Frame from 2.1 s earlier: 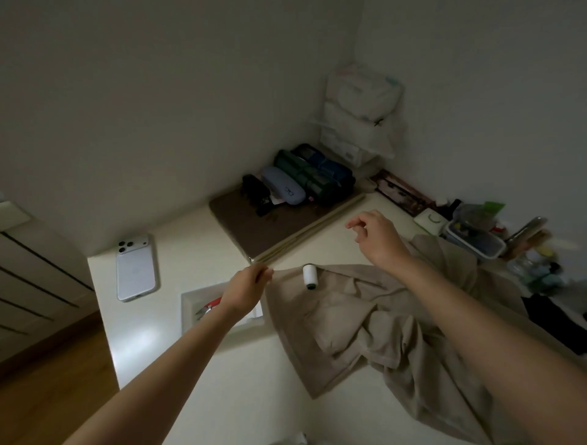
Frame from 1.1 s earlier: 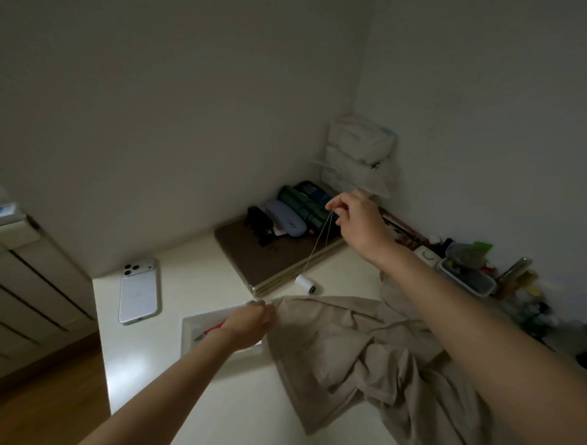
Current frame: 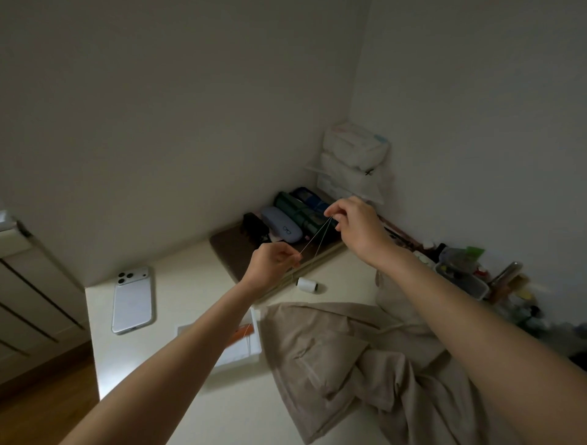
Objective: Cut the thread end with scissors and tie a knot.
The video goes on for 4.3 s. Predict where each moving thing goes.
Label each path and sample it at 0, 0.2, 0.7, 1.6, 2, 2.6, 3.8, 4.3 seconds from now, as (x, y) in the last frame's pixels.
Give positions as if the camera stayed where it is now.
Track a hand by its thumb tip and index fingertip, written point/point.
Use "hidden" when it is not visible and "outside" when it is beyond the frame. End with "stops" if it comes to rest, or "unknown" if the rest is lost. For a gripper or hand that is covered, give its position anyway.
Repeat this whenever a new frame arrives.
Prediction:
length of white thread: (314, 237) (312, 235) (310, 240) (333, 241) (313, 258) (302, 267) (289, 277) (280, 272)
left hand: (299, 254)/(301, 257) (293, 259)/(294, 265) (284, 277)/(287, 277) (313, 243)/(322, 256) (294, 249)/(301, 258) (302, 261)/(304, 270) (284, 258)/(291, 259) (275, 271)/(280, 267)
right hand: (340, 212)/(326, 211) (343, 203)/(329, 204) (340, 198)/(326, 197) (361, 233)/(350, 232) (373, 272)/(360, 271) (301, 265)/(297, 264) (279, 290)/(288, 270) (275, 281)/(269, 263)

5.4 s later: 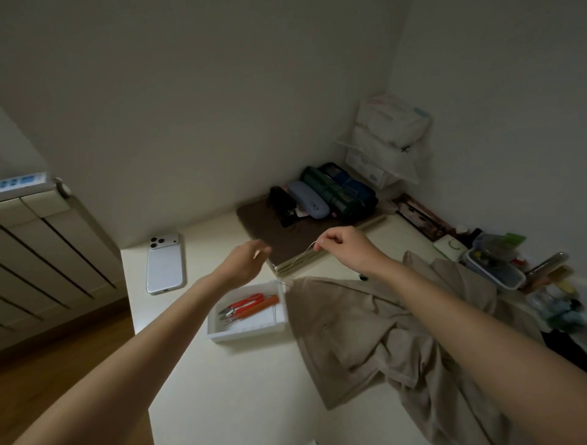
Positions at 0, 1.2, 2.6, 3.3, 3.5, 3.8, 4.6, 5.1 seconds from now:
red thread snips: (243, 304) (243, 304) (243, 304) (243, 304) (243, 304) (237, 309) (293, 294) (352, 286)
left hand: (267, 248)/(269, 247) (257, 250)/(261, 260) (260, 251)/(263, 259) (223, 258)/(223, 262) (218, 255)/(218, 259) (219, 248)/(220, 251) (219, 281)/(221, 288) (291, 263)/(289, 257)
right hand: (318, 237)/(313, 248) (332, 243)/(327, 254) (331, 259)/(326, 270) (265, 301)/(255, 298) (252, 315)/(238, 312) (243, 307)/(239, 302) (291, 297)/(287, 297) (353, 280)/(345, 292)

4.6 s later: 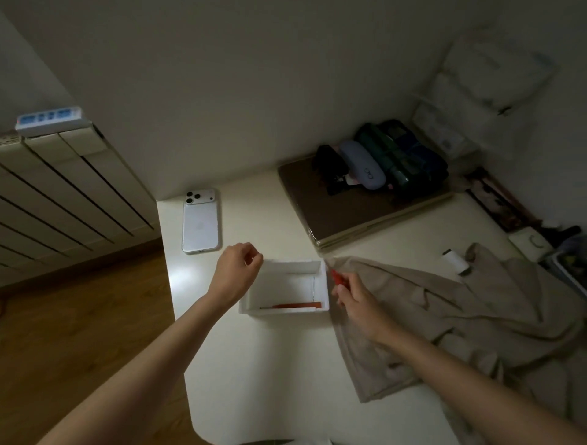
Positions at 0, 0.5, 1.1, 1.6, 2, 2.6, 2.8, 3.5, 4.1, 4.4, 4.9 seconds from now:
length of white thread: hidden hidden (379, 268) (376, 268) (378, 263) (368, 260) (366, 259) (338, 254) (329, 261) (325, 263) (319, 268)
red thread snips: (337, 277) (405, 273) (413, 287) (406, 286) (413, 285) (398, 273) (393, 268) (381, 280) (363, 255) (363, 248) (372, 258)
left hand: (258, 253)/(259, 261) (340, 245)/(337, 236) (354, 255)/(360, 256) (351, 265)/(350, 267) (351, 257)/(359, 261) (354, 251)/(354, 258) (352, 252)/(353, 259) (324, 233)/(326, 241) (286, 234)/(292, 243) (295, 229)/(308, 241) (286, 219)/(303, 231)
right hand: (336, 283)/(331, 281) (407, 269)/(396, 282) (413, 276)/(405, 288) (404, 275)/(397, 287) (410, 271)/(401, 283) (389, 260)/(380, 271) (384, 260)/(377, 270) (372, 265)/(363, 281) (364, 263)/(363, 255) (370, 253)/(365, 232) (320, 269)/(319, 261)

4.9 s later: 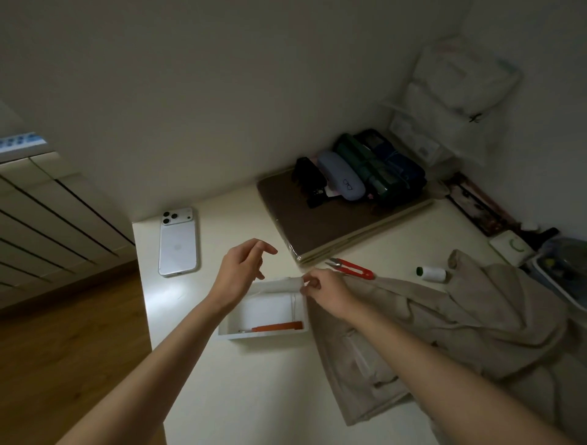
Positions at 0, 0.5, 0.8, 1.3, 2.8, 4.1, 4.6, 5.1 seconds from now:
length of white thread: (299, 285) (310, 267) (315, 247) (323, 245) (317, 255) (318, 259) (329, 256) (323, 263)
left hand: (259, 239)/(277, 251) (250, 233)/(270, 246) (253, 214)/(275, 227) (298, 237)/(302, 240) (326, 230)/(339, 231) (330, 230)/(341, 230) (330, 226)/(341, 224) (332, 232)/(344, 233)
right hand: (300, 287)/(300, 278) (320, 252)/(319, 256) (335, 217)/(331, 225) (339, 221)/(336, 229) (321, 245)/(311, 233) (321, 248)/(313, 244) (336, 303)/(337, 308) (328, 250)/(319, 242)

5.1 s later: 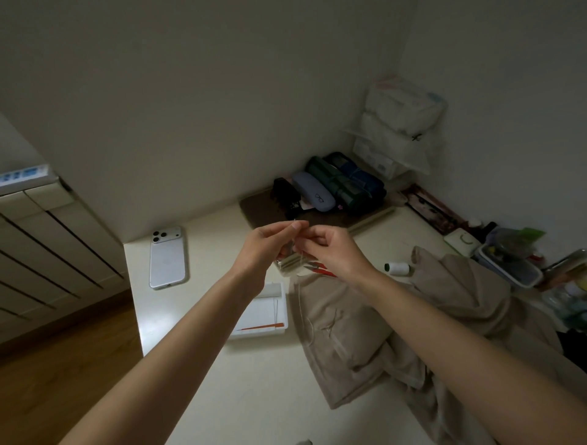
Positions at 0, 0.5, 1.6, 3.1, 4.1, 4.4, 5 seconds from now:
length of white thread: (294, 250) (304, 266) (301, 255) (295, 277) (300, 293) (299, 297) (296, 306)
left hand: (299, 223)/(310, 224) (302, 239)/(310, 244) (298, 262)/(301, 262) (294, 238)/(297, 236) (303, 257)/(309, 258) (300, 259)/(302, 260) (296, 258)/(298, 254)
right hand: (297, 238)/(291, 234) (304, 238)/(299, 238) (325, 214)/(319, 213) (306, 254)/(304, 256) (304, 246)/(295, 250) (311, 246)/(306, 245) (288, 275)/(287, 276)

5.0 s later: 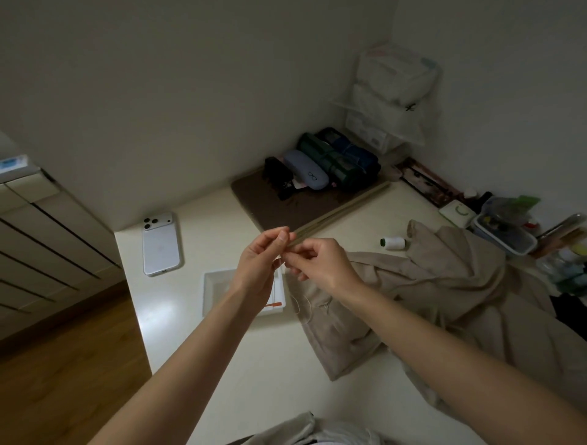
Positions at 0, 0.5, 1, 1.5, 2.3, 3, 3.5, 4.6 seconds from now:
length of white thread: (291, 284) (290, 287) (295, 282) (298, 276) (291, 279) (292, 281) (294, 286) (327, 240)
left hand: (289, 236)/(291, 232) (289, 238)/(284, 232) (270, 230)/(271, 227) (288, 242)/(297, 241) (295, 238)/(295, 236) (299, 244)/(300, 242) (302, 257)/(306, 251) (295, 263)/(293, 246)
right hand: (282, 254)/(281, 255) (287, 272)/(285, 271) (295, 262)/(292, 264) (296, 248)/(291, 252) (294, 241)/(293, 233) (299, 239)/(299, 237) (300, 240)/(299, 243) (345, 231)/(346, 232)

